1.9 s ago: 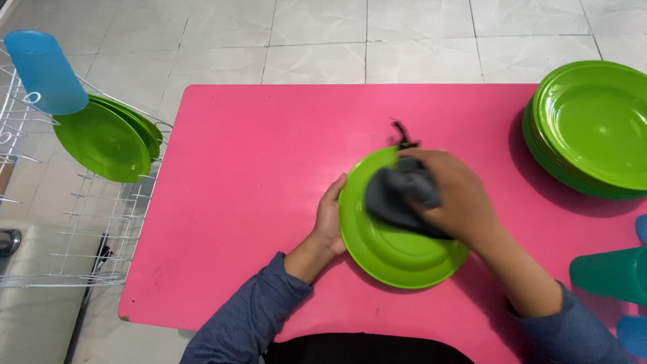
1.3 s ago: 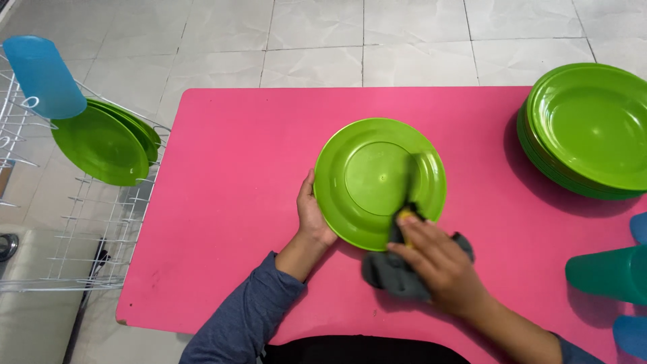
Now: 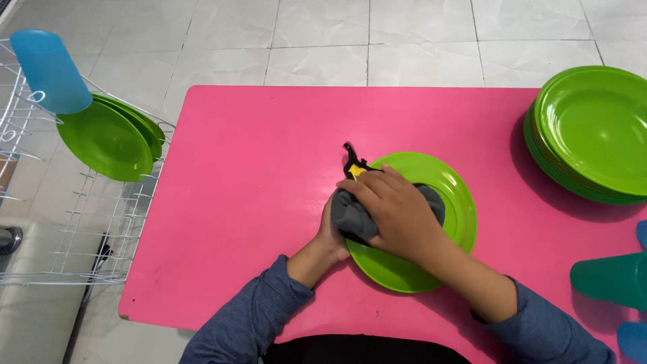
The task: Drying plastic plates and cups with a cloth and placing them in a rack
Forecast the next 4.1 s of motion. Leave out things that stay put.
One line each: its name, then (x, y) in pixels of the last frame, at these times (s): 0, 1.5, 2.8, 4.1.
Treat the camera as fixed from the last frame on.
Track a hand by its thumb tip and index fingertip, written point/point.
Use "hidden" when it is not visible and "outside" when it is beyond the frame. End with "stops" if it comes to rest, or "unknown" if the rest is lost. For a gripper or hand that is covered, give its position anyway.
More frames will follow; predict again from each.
green plastic plate: (410, 222) (108, 205) (107, 150) (107, 150)
green plastic plate: (604, 128) hidden hidden outside
gray and yellow cloth: (372, 209) (452, 190) (461, 198) (498, 197)
left hand: (352, 181)/(381, 182) (68, 248)/(77, 231) (183, 139)/(162, 125) (341, 183)/(342, 164)
right hand: (351, 222)/(340, 182) (450, 192)/(449, 162) (458, 201)/(454, 168) (568, 167)/(579, 147)

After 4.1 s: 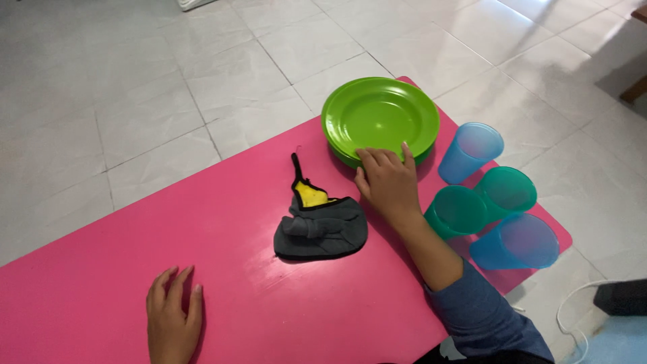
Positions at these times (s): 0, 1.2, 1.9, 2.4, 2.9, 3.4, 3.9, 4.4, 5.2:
green plastic plate: (381, 118) (223, 240) (238, 250) (267, 245) (275, 258) (252, 249) (264, 253) stops
gray and yellow cloth: (318, 224) (318, 224) (306, 211) (238, 301) (258, 259) (282, 288) (242, 314) (285, 248) (279, 252)
left hand: (196, 288)/(189, 268) (188, 274)/(202, 252) (160, 283)/(189, 253) (198, 277)/(245, 252) (198, 275)/(232, 250) (175, 282)/(204, 252) (198, 280)/(228, 255) (188, 279)/(222, 252) (189, 282)/(221, 254)
right hand: (360, 170)/(357, 152) (259, 284)/(243, 282) (313, 203)/(314, 169) (234, 332)/(208, 290) (263, 272)/(236, 231) (294, 309)/(266, 276) (245, 347)/(206, 307) (281, 264)/(265, 229) (280, 270)/(258, 237)

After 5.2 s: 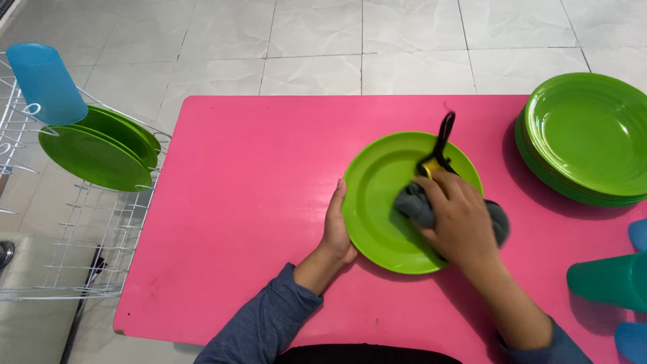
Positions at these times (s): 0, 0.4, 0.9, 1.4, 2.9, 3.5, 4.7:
gray and yellow cloth: (435, 203) (388, 245) (452, 197) (384, 234) (448, 187) (415, 267) (388, 241)
right hand: (416, 220)/(417, 180) (376, 267)/(358, 231) (440, 216)/(447, 162) (366, 258)/(355, 209) (430, 204)/(443, 147) (415, 292)/(388, 241) (378, 257)/(361, 215)

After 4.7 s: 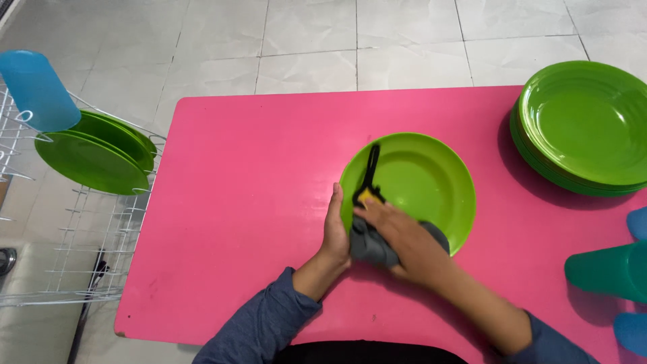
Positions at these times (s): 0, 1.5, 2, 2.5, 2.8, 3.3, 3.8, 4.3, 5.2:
green plastic plate: (407, 199) (399, 196) (413, 206) (419, 213) (414, 212) (412, 208) (406, 194) (411, 203) (404, 199)
gray and yellow cloth: (384, 236) (408, 262) (394, 187) (378, 218) (428, 179) (433, 182) (400, 268) (422, 193) (413, 195)
left hand: (340, 185)/(367, 177) (332, 181)/(358, 172) (341, 178)/(378, 174) (338, 180)/(376, 178) (337, 180)/(384, 181) (348, 181)/(375, 177) (335, 182)/(362, 174) (341, 183)/(373, 178) (336, 177)/(366, 171)
right hand: (375, 252)/(356, 210) (408, 285)/(380, 238) (396, 209)/(382, 148) (381, 248)/(348, 195) (416, 207)/(416, 138) (434, 215)/(417, 150) (392, 295)/(371, 244) (422, 221)/(410, 165) (409, 213)/(403, 161)

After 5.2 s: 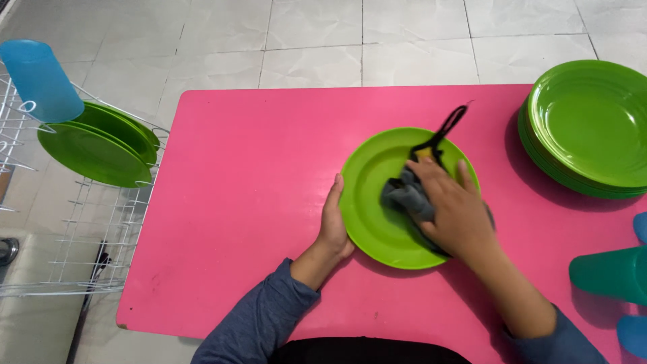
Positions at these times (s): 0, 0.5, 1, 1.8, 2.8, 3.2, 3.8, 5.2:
green plastic plate: (409, 198) (408, 190) (404, 191) (419, 207) (420, 206) (406, 191) (385, 171) (409, 216)
gray and yellow cloth: (419, 195) (378, 255) (434, 224) (421, 188) (377, 221) (448, 185) (416, 234) (371, 186)
left hand: (342, 175)/(372, 170) (330, 180)/(345, 173) (335, 172)/(365, 164) (350, 180)/(383, 175) (338, 179)/(382, 173) (334, 175)/(365, 165) (307, 167)/(343, 154) (337, 180)/(375, 178)
right hand: (415, 213)/(410, 160) (370, 269)/(357, 222) (430, 240)/(424, 186) (421, 195)/(421, 137) (362, 229)/(356, 185) (442, 185)/(445, 140) (412, 224)/(406, 204) (365, 201)/(369, 147)

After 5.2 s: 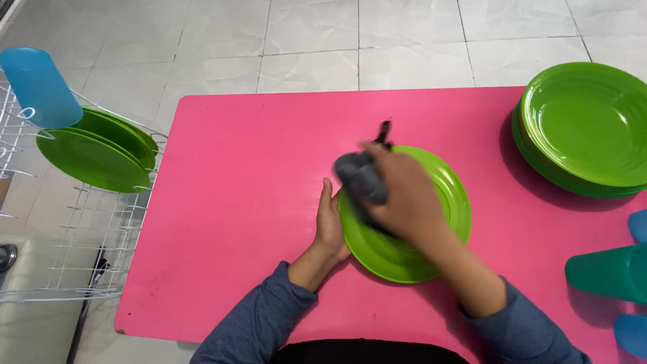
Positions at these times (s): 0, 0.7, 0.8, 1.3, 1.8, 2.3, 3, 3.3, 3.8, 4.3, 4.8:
green plastic plate: (404, 214) (399, 187) (401, 188) (410, 222) (405, 199) (402, 201) (403, 202) (400, 191) (403, 207) (406, 210) (401, 192)
gray and yellow cloth: (366, 185) (435, 265) (452, 244) (391, 178) (369, 260) (446, 210) (343, 227) (397, 265) (427, 183) (349, 218) (421, 266)
left hand: (333, 179)/(371, 177) (329, 178)/(359, 172) (329, 177)/(359, 175) (347, 181)/(376, 180) (338, 179)/(356, 178) (336, 182)/(365, 179) (329, 183)/(348, 177) (329, 179)/(357, 176) (339, 183)/(368, 180) (339, 184)/(367, 199) (331, 180)/(360, 178)
right hand: (361, 200)/(364, 146) (435, 265)/(433, 237) (450, 253)/(459, 222) (375, 179)/(387, 139) (372, 264)/(347, 247) (447, 212)/(476, 166) (345, 239)/(328, 199) (417, 262)/(392, 244) (433, 181)/(458, 134) (360, 249)/(338, 186) (424, 277)/(427, 236)

